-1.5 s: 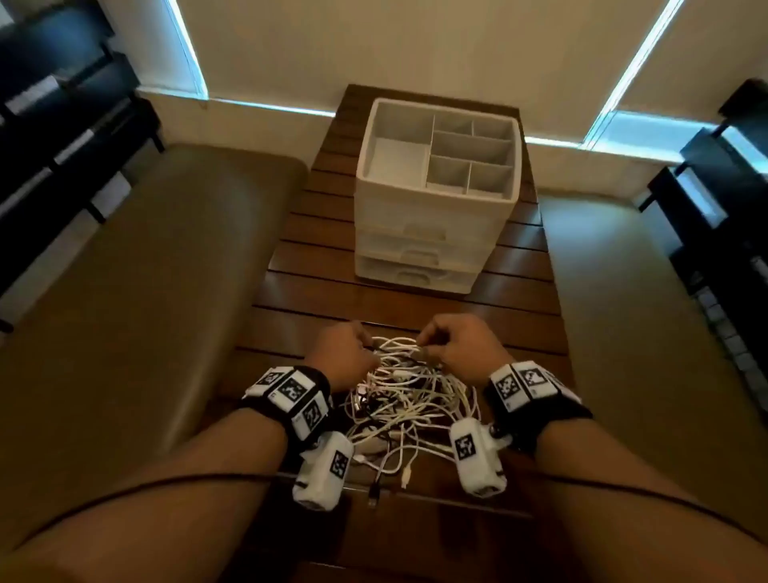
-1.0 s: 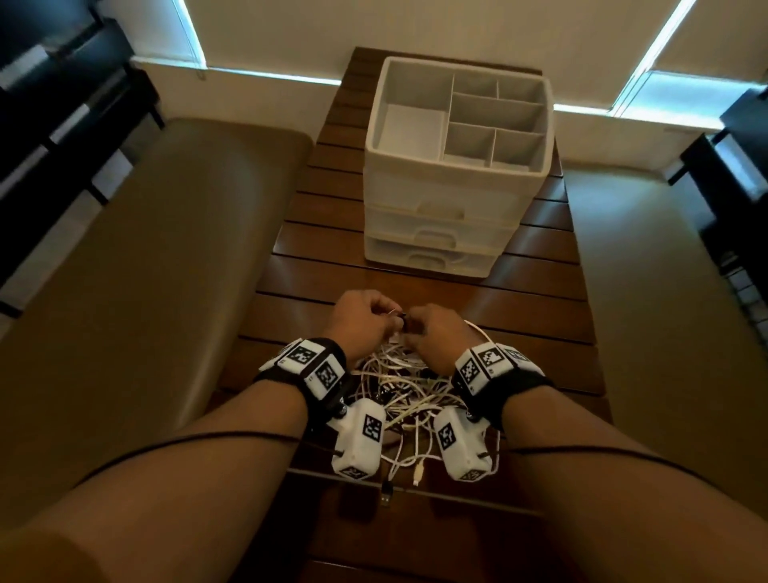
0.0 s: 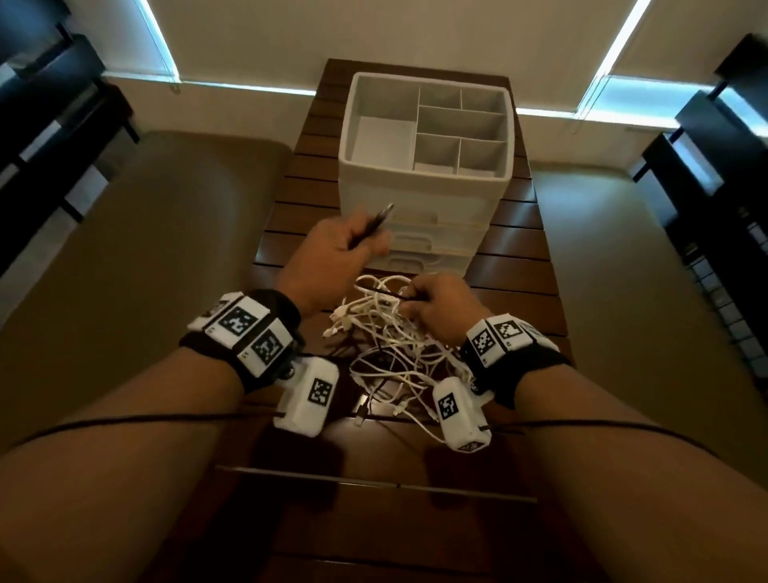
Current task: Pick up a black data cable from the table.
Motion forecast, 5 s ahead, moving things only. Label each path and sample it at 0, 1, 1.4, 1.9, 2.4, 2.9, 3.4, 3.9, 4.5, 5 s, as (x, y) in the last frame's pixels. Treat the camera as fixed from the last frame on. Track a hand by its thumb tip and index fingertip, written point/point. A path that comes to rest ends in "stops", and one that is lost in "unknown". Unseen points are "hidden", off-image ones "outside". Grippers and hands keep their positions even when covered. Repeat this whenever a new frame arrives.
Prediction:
black data cable: (372, 231) (394, 274) (398, 268) (410, 263) (366, 258) (376, 278) (387, 292) (386, 293) (413, 280) (422, 273)
tangle of white cables: (390, 343) (406, 357) (402, 351) (404, 349) (405, 367) (404, 349) (417, 354) (416, 354) (421, 356) (415, 349)
left hand: (384, 231)/(384, 251) (393, 274)/(399, 253) (403, 256)/(401, 271) (412, 242)/(411, 257) (418, 296)/(411, 292) (386, 270)/(382, 287) (413, 330)/(409, 311) (411, 296)/(399, 309) (446, 328)/(405, 286) (397, 301)/(386, 305)
right hand: (400, 307)/(403, 310) (407, 308)/(401, 305) (410, 332)/(417, 328) (399, 317)/(402, 311) (408, 307)/(410, 307) (406, 355)/(436, 350) (412, 333)/(426, 311) (424, 342)/(430, 348) (432, 290)/(450, 308) (447, 275)/(447, 289)

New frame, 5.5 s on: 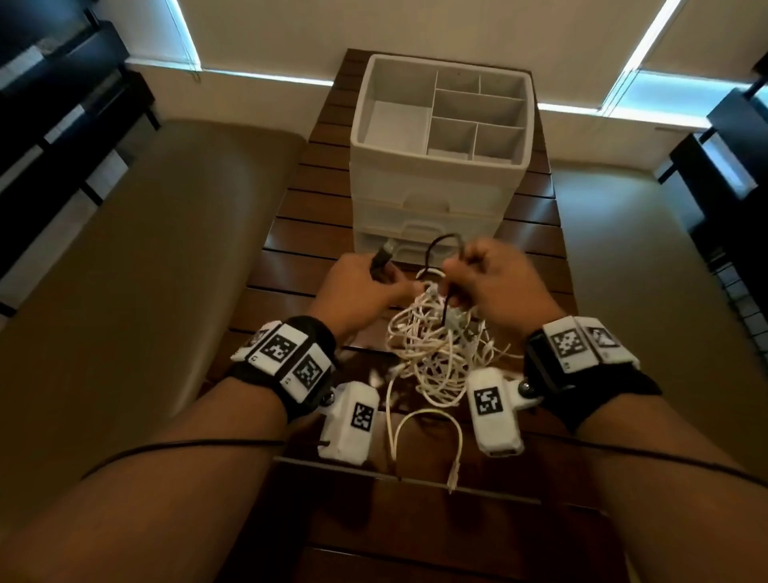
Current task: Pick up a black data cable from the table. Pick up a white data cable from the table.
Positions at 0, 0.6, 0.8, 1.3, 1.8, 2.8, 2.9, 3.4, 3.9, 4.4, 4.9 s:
black data cable: (432, 250) (446, 257) (443, 266) (442, 282) (355, 231) (408, 259) (381, 254) (263, 202) (301, 303) (305, 301) (333, 277)
tangle of white cables: (436, 343) (430, 352) (439, 350) (421, 340) (408, 342) (408, 342) (408, 342) (408, 342) (408, 342) (408, 342) (425, 323)
left hand: (417, 289)/(404, 287) (440, 235)/(422, 244) (447, 357)/(434, 321) (427, 309)/(411, 310) (341, 140)/(360, 181) (408, 215)/(403, 273) (413, 200)/(414, 253) (277, 168)/(288, 210) (400, 321)/(404, 324) (393, 309)/(396, 321) (442, 262)/(456, 262)
right hand: (445, 259)/(449, 273) (436, 326)/(439, 321) (445, 291)/(447, 281) (467, 237)/(461, 237) (405, 352)/(401, 357) (423, 265)/(408, 264) (389, 292)/(378, 290) (476, 317)/(465, 312) (443, 314)/(435, 305) (456, 283)/(459, 286) (442, 244)/(443, 239)

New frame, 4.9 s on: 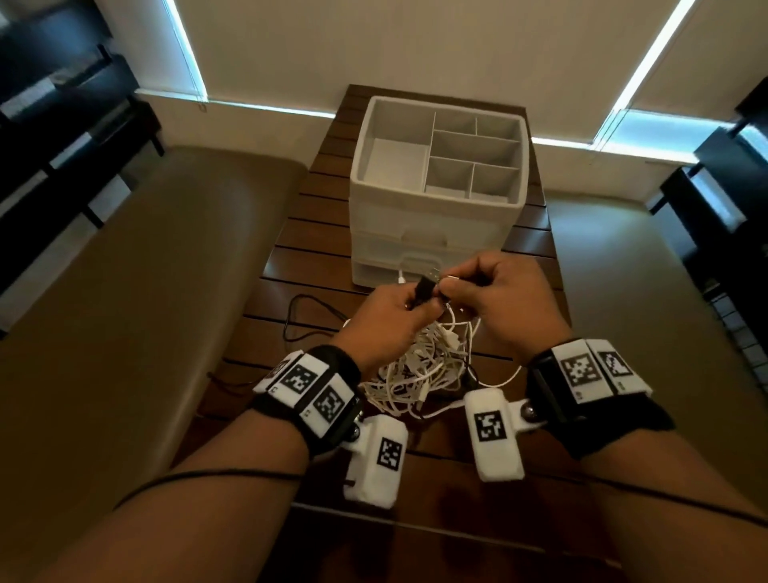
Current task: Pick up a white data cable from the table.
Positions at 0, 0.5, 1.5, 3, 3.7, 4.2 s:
black data cable: (330, 315) (395, 265) (373, 225) (384, 257) (309, 221) (391, 284)
white data cable: hidden hidden hidden (424, 257) (339, 298) (398, 300)
tangle of white cables: (422, 363) (415, 363) (426, 353) (428, 339) (416, 347) (395, 373)
left hand: (440, 301)/(454, 302) (423, 269)/(435, 285) (404, 222)/(394, 243) (419, 255)/(418, 286) (345, 228)/(322, 261) (429, 318)/(397, 324)
right hand: (440, 284)/(441, 279) (421, 317)/(427, 319) (444, 295)/(444, 292) (424, 254)/(412, 258) (418, 308)/(424, 309) (406, 304)/(396, 299)

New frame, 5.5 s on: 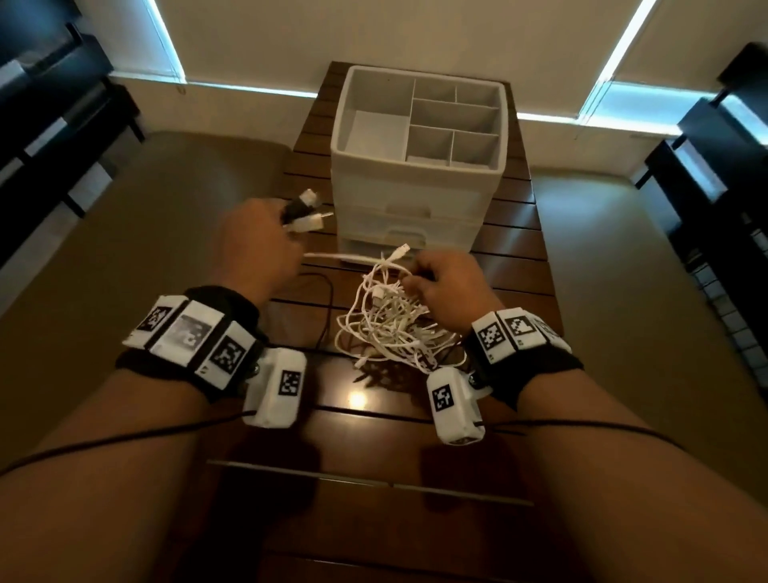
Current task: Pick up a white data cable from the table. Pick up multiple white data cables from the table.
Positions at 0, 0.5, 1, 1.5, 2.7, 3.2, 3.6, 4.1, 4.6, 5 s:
black data cable: (298, 212) (353, 200) (372, 235) (375, 241) (337, 204) (307, 220) (335, 277) (354, 253) (349, 226) (303, 223)
white data cable: (326, 256) (386, 252) (386, 253) (381, 262) (343, 242) (333, 276) (334, 320) (338, 321) (329, 317) (262, 299)
tangle of white cables: (394, 322) (387, 343) (388, 337) (393, 331) (385, 307) (403, 331) (403, 341) (407, 344) (395, 350) (391, 361)
left hand: (296, 226)/(302, 219) (370, 220)/(367, 230) (371, 254)/(373, 264) (374, 260)/(367, 271) (336, 227)/(335, 242) (337, 237)/(325, 236) (351, 294)/(335, 292) (373, 278)/(376, 277) (371, 253)/(369, 254) (312, 257)/(294, 254)
right hand: (403, 280)/(402, 284) (398, 308)/(395, 314) (387, 282)/(386, 280) (384, 267)/(374, 256) (390, 270)/(395, 271) (405, 294)/(405, 287) (405, 293)/(412, 305) (413, 285)/(420, 299) (390, 289)/(388, 255) (396, 309)/(391, 313)

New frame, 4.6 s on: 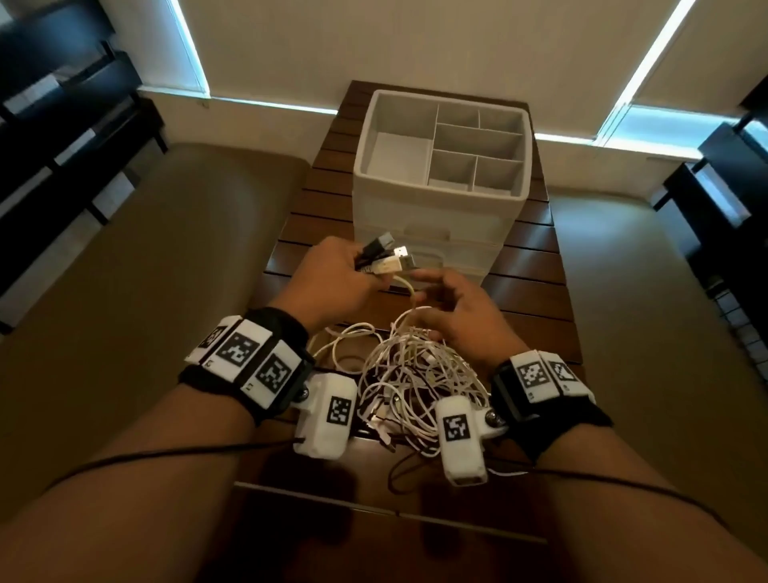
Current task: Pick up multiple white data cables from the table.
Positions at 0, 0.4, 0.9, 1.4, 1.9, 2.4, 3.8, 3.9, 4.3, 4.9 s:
black data cable: (372, 251) (327, 248) (342, 314) (379, 312) (391, 315) (368, 286) (331, 228) (318, 234) (261, 229) (234, 157)
white data cable: (348, 343) (283, 323) (310, 394) (328, 400) (340, 401) (340, 402) (329, 355) (325, 357) (315, 347) (334, 335)
tangle of white cables: (414, 379) (409, 389) (429, 369) (412, 373) (425, 395) (434, 377) (420, 340) (421, 357) (440, 342) (439, 369)
left hand: (393, 278)/(391, 280) (334, 282)/(316, 279) (374, 321)/(350, 346) (399, 320)/(396, 341) (416, 340)/(409, 346) (385, 283)/(390, 310) (359, 241)/(357, 249) (337, 247)/(337, 251) (282, 236)/(280, 244) (285, 159)/(282, 174)
right hand: (410, 315)/(409, 279) (414, 335)/(410, 339) (387, 455)/(387, 428) (405, 375)/(395, 371) (413, 337)/(417, 338) (382, 366)/(386, 373) (424, 333)/(426, 321) (430, 326)/(426, 299) (468, 308)/(471, 305) (417, 330)/(418, 332)

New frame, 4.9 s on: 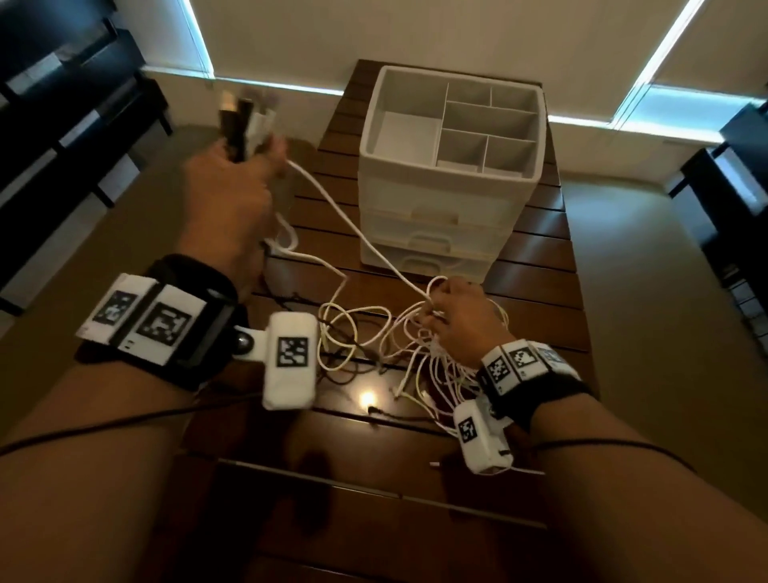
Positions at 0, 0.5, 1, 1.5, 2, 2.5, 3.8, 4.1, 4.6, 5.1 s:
black data cable: (235, 132) (400, 238) (385, 241) (269, 192) (278, 183) (415, 246) (366, 154) (434, 194) (441, 226) (294, 167)
white data cable: (338, 319) (283, 310) (348, 341) (319, 307) (330, 321) (365, 340) (364, 306) (346, 312) (360, 321) (301, 307)
tangle of white cables: (444, 355) (418, 351) (427, 368) (431, 351) (427, 345) (421, 348) (431, 348) (423, 328) (430, 341) (420, 342)
left hand: (287, 135)/(285, 151) (430, 272)/(418, 269) (407, 268)/(406, 273) (307, 211)/(302, 199) (295, 213)/(291, 198) (419, 266)/(417, 251) (381, 186)/(383, 191) (422, 212)/(431, 189) (440, 248)/(435, 251) (322, 200)/(292, 198)
right hand: (423, 315)/(423, 318) (417, 287)/(415, 284) (431, 285)/(425, 266) (453, 307)/(457, 299) (425, 280)/(424, 284) (432, 280)/(425, 260) (434, 281)/(438, 283) (433, 259)/(431, 264) (447, 275)/(439, 271) (505, 304)/(508, 302)

